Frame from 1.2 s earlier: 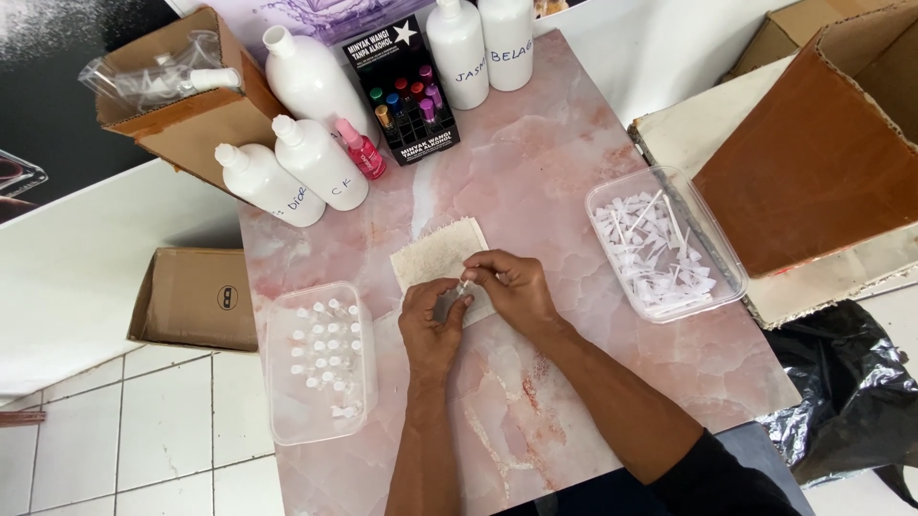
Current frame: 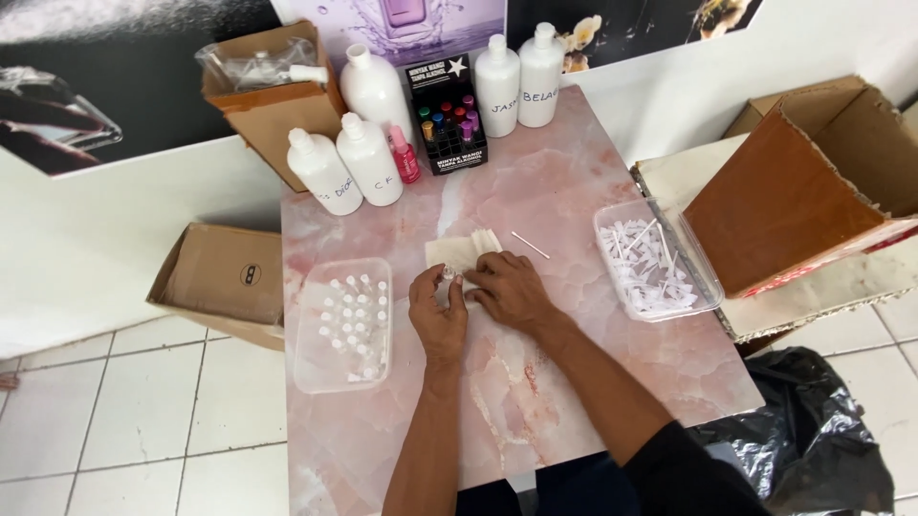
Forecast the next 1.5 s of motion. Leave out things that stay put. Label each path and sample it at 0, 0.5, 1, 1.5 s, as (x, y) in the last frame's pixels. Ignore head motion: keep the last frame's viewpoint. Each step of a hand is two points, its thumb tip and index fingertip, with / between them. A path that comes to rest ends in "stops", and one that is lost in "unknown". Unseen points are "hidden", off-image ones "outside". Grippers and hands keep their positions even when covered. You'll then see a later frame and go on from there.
small clear glass vial: (445, 284) (439, 297) (456, 299) (457, 296)
left hand: (457, 278)/(443, 267) (455, 289)/(438, 281) (468, 297)/(460, 282) (467, 302)/(456, 281)
right hand: (468, 293)/(465, 277) (464, 293)/(469, 297) (472, 288)/(462, 280) (471, 291)/(466, 276)

